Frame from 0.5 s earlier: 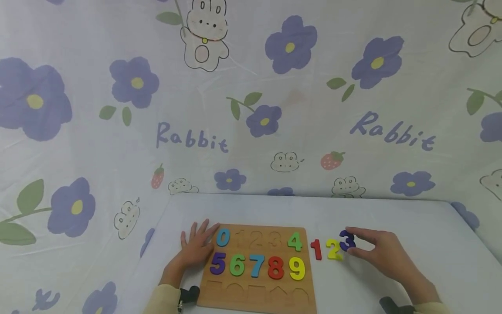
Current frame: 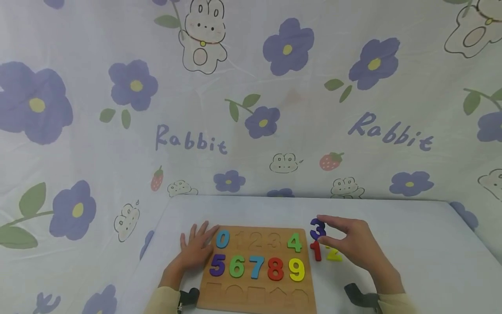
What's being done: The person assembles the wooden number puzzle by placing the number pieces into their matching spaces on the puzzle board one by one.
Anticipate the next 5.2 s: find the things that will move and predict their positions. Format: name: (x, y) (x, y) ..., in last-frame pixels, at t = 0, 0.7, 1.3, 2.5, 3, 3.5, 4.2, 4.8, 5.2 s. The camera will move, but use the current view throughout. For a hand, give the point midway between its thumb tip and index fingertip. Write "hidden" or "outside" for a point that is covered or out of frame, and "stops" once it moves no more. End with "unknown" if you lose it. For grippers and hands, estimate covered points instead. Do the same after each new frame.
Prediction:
purple wooden number 3: (318, 229) (284, 223) (275, 234) (274, 241) stops
right hand: (316, 221) (285, 216) (276, 226) (273, 233) (285, 230) (310, 237) (329, 240) stops

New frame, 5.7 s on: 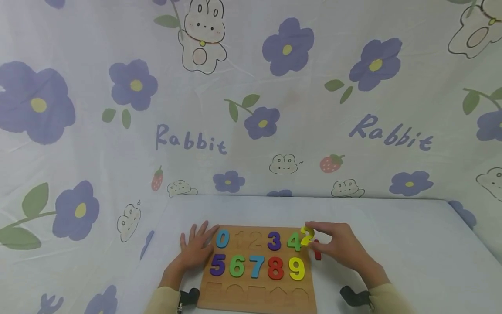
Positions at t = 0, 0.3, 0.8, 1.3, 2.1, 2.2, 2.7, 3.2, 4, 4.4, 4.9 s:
yellow wooden number 2: (307, 236) (289, 230) (266, 226) (254, 232) (254, 240) stops
right hand: (306, 228) (289, 223) (269, 219) (259, 224) (257, 232) (256, 232) (261, 232) (286, 235) (315, 238) (315, 237) (312, 241)

